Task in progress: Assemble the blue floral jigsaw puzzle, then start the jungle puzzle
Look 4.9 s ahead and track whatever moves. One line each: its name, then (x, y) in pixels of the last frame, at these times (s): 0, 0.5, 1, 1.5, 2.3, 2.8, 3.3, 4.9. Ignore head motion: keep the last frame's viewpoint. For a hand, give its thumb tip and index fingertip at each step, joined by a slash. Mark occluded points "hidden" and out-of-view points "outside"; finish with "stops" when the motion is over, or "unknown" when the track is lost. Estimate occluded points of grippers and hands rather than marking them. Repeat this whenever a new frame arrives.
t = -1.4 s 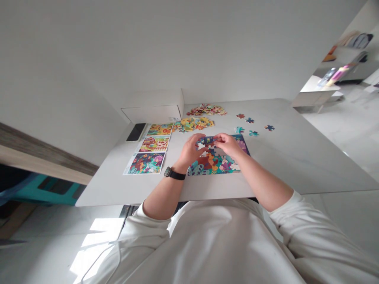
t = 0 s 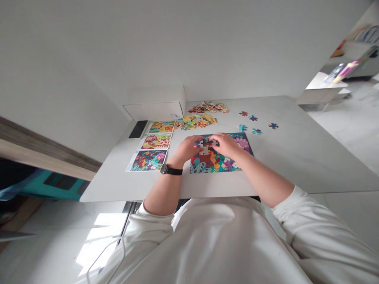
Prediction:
left hand: (201, 149)/(203, 139) (199, 150)/(199, 142) (199, 150)/(199, 143) (199, 149)/(200, 144) (200, 149)/(200, 146) (201, 151)/(203, 144) (202, 146)/(203, 140) (194, 129)/(193, 139)
right hand: (212, 146)/(208, 142) (209, 147)/(205, 145) (209, 146)/(205, 144) (209, 146)/(205, 144) (208, 147)/(204, 146) (208, 150)/(204, 148) (208, 151)/(207, 151) unknown

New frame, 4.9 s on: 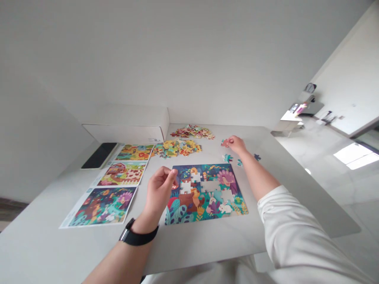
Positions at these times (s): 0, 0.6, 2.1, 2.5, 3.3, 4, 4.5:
reddish-brown puzzle piece: hidden (199, 170) (189, 183) stops
left hand: (176, 169)/(174, 179) (184, 170)/(183, 167) (183, 182)/(182, 183) (184, 181)/(183, 182) (183, 180)/(182, 181) (180, 183)/(181, 182) (180, 182)/(181, 182)

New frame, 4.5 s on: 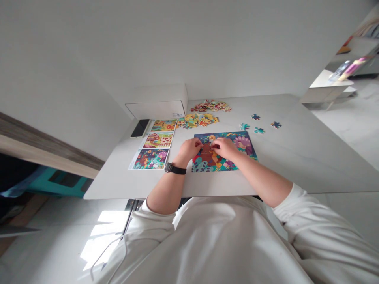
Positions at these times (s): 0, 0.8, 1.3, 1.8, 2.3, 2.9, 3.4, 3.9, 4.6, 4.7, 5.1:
left hand: (200, 146)/(201, 146) (202, 149)/(201, 146) (203, 148)/(201, 145) (201, 151)/(203, 147) (202, 153)/(204, 148) (201, 152)/(203, 148) (206, 154)/(210, 152) unknown

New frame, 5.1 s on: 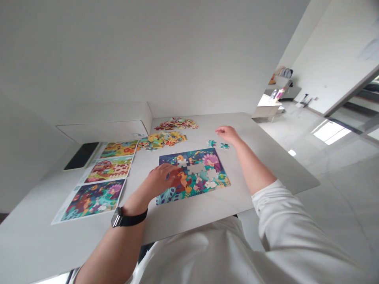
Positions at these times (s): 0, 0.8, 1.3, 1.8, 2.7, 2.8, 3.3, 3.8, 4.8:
blue puzzle piece with orange tip: (238, 139) (239, 138) (221, 130) (182, 161) (182, 163) (182, 163) (181, 163) (181, 163) (183, 165)
left hand: (174, 175)/(180, 170) (171, 167)/(175, 161) (170, 165)/(173, 158) (179, 162)/(177, 162) (176, 160)/(177, 166) (178, 161)/(178, 168) (177, 162)/(174, 170) (179, 162)/(175, 170) (172, 166)/(175, 164)
right hand: (218, 134)/(214, 133) (237, 144)/(240, 139) (221, 132)/(224, 130) (184, 160)/(188, 159) (183, 161)/(187, 162) (183, 160)/(187, 162) (185, 165)/(183, 158) (186, 166)/(182, 161) (193, 164)/(189, 162)

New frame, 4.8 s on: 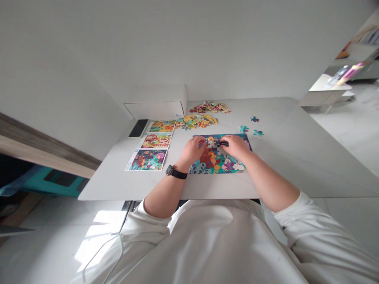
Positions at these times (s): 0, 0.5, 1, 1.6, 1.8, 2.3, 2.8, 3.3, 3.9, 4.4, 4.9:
left hand: (204, 144)/(206, 143) (206, 150)/(211, 147) (206, 151)/(210, 147) (206, 150)/(210, 147) (206, 151)/(209, 147) (211, 154)/(215, 147) (213, 155)/(215, 148) (211, 154)/(213, 148) (210, 153)/(212, 149) (209, 146)/(211, 142) (209, 145)/(211, 141)
right hand: (222, 146)/(219, 144) (217, 147)/(214, 144) (216, 147)/(212, 144) (216, 146)/(212, 144) (217, 147)/(212, 145) (217, 150)/(212, 146) (218, 152)/(214, 149) (218, 152)/(214, 150) (227, 139)/(223, 136) (260, 135)/(261, 132) (257, 130)/(260, 128)

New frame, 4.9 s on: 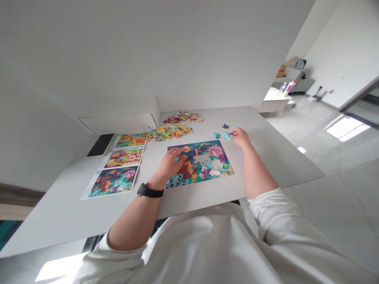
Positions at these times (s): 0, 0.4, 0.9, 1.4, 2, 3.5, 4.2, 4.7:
teal puzzle piece: (227, 135) (198, 144) (190, 152) (189, 153) (199, 144) (204, 152) (205, 155) (206, 156)
left hand: (185, 155)/(187, 151) (184, 155)/(185, 151) (189, 156)/(187, 154) (190, 156)/(185, 155) (188, 154)/(184, 161) (196, 165)/(199, 165) (205, 173)/(209, 166) (205, 173)/(208, 166)
right hand: (228, 136)/(231, 135) (202, 144)/(204, 141) (194, 153)/(195, 151) (192, 155)/(193, 151) (198, 146)/(201, 142) (206, 157)/(204, 154) (208, 157)/(208, 154) (208, 157)/(212, 155)

